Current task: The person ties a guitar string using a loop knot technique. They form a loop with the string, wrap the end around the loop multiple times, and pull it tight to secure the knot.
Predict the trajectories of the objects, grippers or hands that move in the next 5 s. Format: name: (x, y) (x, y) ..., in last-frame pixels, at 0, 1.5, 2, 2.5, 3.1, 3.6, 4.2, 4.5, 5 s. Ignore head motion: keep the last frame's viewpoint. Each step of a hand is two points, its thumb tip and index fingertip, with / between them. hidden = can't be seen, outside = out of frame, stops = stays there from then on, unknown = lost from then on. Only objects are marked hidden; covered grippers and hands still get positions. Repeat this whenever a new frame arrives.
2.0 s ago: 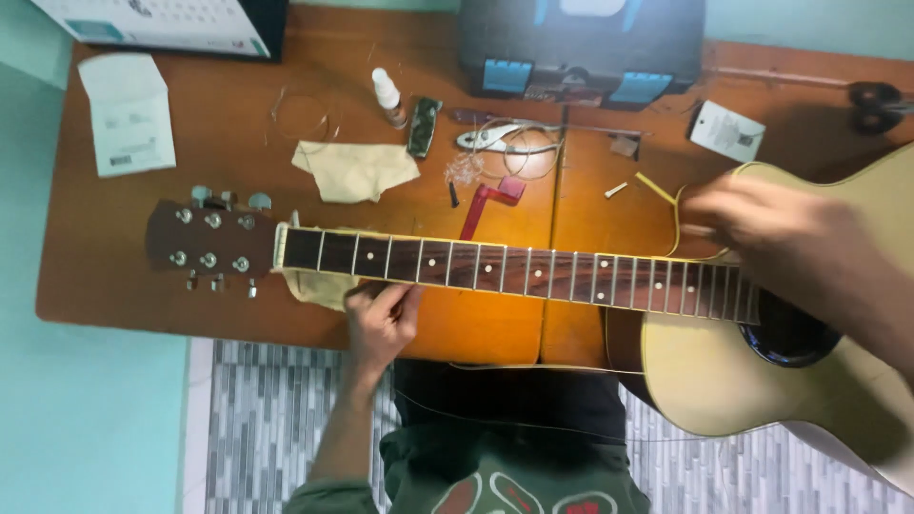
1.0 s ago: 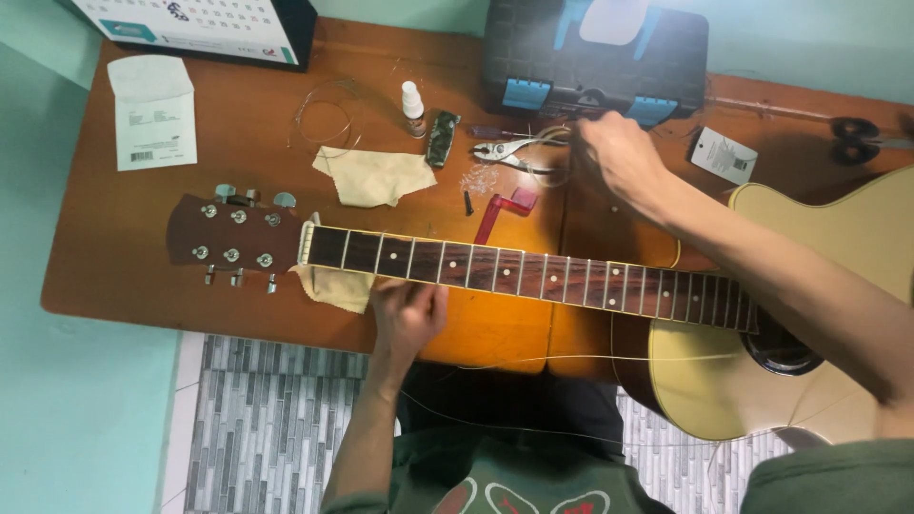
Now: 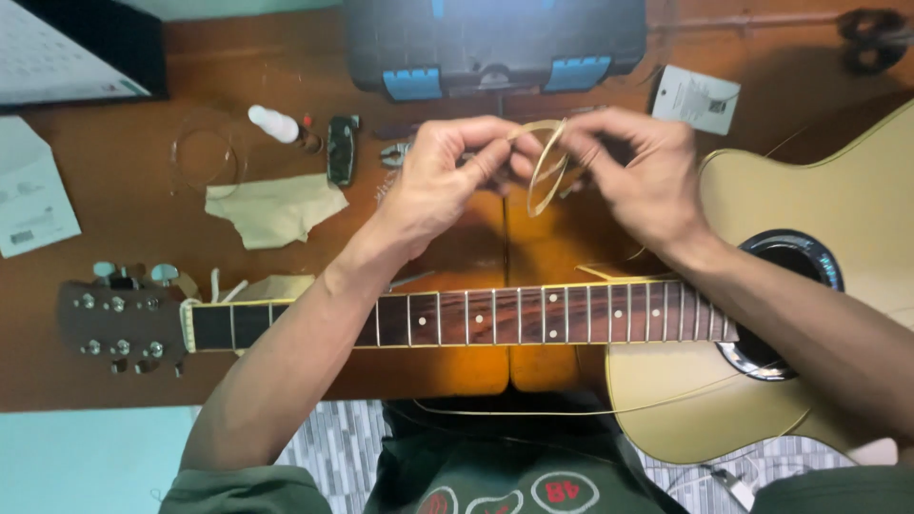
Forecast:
coiled bronze guitar string: (548, 171) (597, 119) (562, 115) (575, 105) (611, 115) (560, 121) (552, 174) (535, 178) (524, 205)
coiled bronze guitar string: (531, 147) (503, 103) (542, 134) (555, 137) (559, 147) (542, 133) (538, 159) (522, 169) (514, 202)
left hand: (513, 134)/(538, 137) (488, 93)/(503, 120) (538, 126)/(544, 178) (560, 176)/(567, 163) (570, 187)/(564, 198) (564, 173)/(547, 176) (533, 134)/(575, 94) (549, 137)/(569, 126) (544, 153)/(559, 173)
right hand: (570, 126)/(559, 129) (614, 96)/(604, 144) (561, 158)/(537, 177) (561, 159)/(547, 137) (554, 170)/(547, 157) (584, 131)/(557, 137) (593, 133)/(563, 167) (563, 156)/(550, 183) (557, 149)/(554, 143)

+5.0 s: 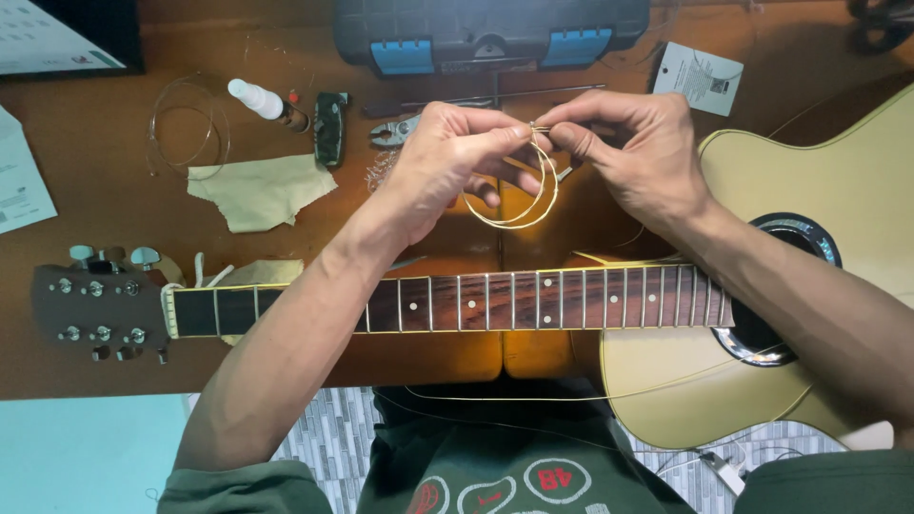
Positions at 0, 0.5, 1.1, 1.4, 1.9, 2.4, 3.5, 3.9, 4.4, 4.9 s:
coiled bronze guitar string: (514, 183) (513, 186) (541, 170) (554, 178) (509, 173) (506, 175) (515, 145) (570, 69) (551, 107) (555, 133)
coiled bronze guitar string: (504, 180) (503, 184) (524, 170) (524, 162) (503, 171) (501, 172) (516, 128) (459, 174) (436, 223) (436, 223)
left hand: (535, 131)/(550, 152) (528, 140)/(556, 162) (533, 140)/(554, 139) (529, 168)/(556, 147) (520, 127)/(545, 123) (536, 134)/(548, 147) (513, 94)/(530, 87) (474, 111)/(476, 111) (526, 87)/(549, 110) (533, 106)/(566, 99)
right hand: (547, 129)/(545, 123) (556, 129)/(540, 141) (572, 101)/(569, 116) (579, 97)/(576, 114) (566, 106)/(562, 119) (560, 111)/(559, 126) (561, 115)/(567, 123) (624, 61)/(625, 77) (592, 79)/(589, 52) (589, 108)/(588, 37)

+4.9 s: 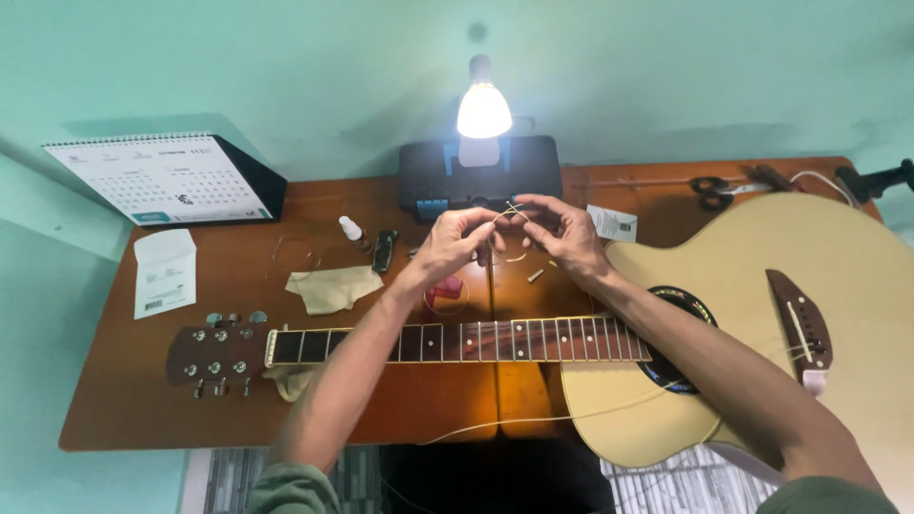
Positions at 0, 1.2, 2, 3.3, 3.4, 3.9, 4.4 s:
coiled bronze guitar string: (507, 236) (503, 251) (499, 254) (511, 253) stops
left hand: (493, 221)/(509, 219) (495, 229)/(498, 206) (495, 232)/(497, 212) (504, 236)/(506, 232) (504, 238)/(507, 234) (508, 241)/(509, 238) (500, 237)/(504, 239)
right hand: (522, 223)/(517, 193) (514, 241)/(498, 228) (507, 249)/(497, 230) (513, 240)/(499, 242) stops

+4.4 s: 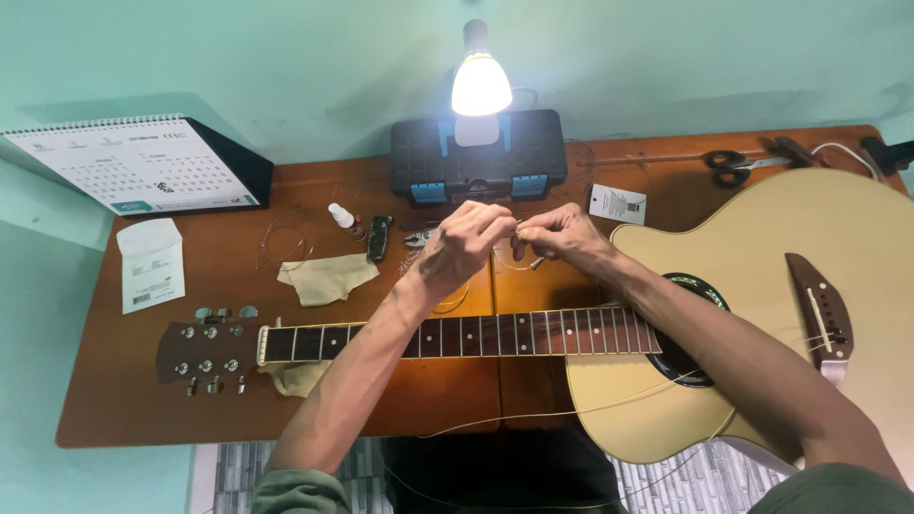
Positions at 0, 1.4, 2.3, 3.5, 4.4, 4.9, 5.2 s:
coiled bronze guitar string: (517, 247) (520, 245) (524, 248) (514, 229) stops
left hand: (507, 227)/(511, 229) (515, 230)/(511, 228) (514, 233)/(503, 242) (505, 221)/(511, 218) (479, 225)/(510, 199) (487, 217)/(515, 216) (484, 217)/(511, 213)
right hand: (521, 235)/(505, 236) (523, 232)/(511, 242) (518, 239)/(506, 244) (529, 211)/(522, 196) (517, 224)/(509, 194) (521, 223)/(515, 184) (520, 229)/(515, 184)

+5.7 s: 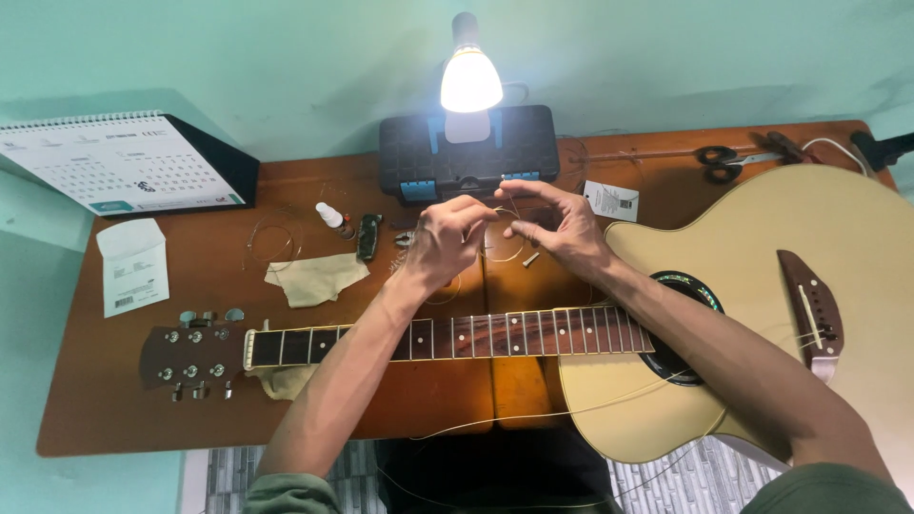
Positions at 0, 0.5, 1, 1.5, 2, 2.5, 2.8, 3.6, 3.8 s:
right hand: (511, 224)/(501, 181) (511, 222)/(495, 222) (512, 224)/(495, 214) (511, 226)/(496, 219) (511, 226)/(498, 220) stops

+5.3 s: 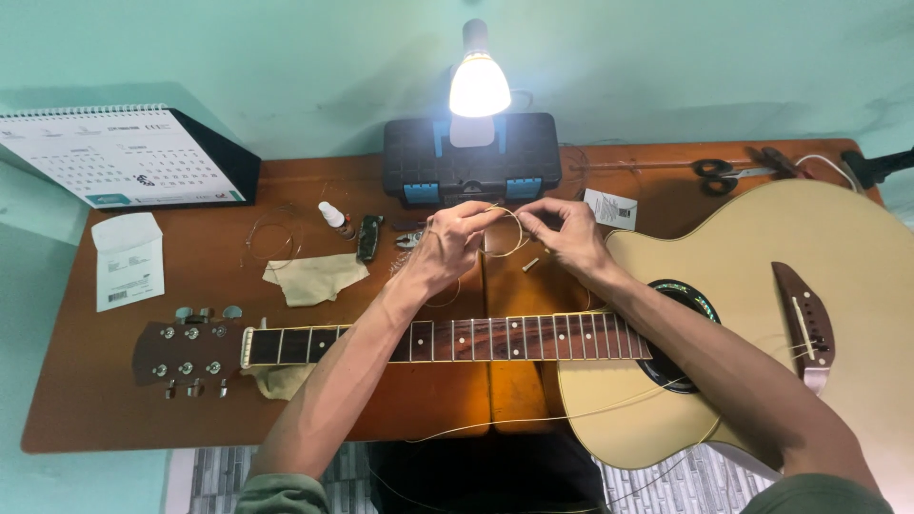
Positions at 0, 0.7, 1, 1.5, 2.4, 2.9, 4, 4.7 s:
coiled bronze guitar string: (498, 231) (493, 232) (494, 230) (499, 216) (500, 203) (506, 213) (512, 225) (476, 213)
left hand: (481, 230)/(505, 217) (490, 228)/(512, 200) (485, 219)/(501, 190) (478, 210)/(495, 188) (477, 196)/(490, 208) (484, 207)/(497, 221) (495, 215)/(501, 224) (464, 184)/(474, 194)
right hand: (520, 217)/(518, 212) (509, 236)/(501, 236) (503, 250)/(496, 240) (498, 234)/(527, 170) (511, 236)/(501, 222) (512, 239)/(500, 232) (530, 199)/(520, 196) (515, 223)/(504, 211)

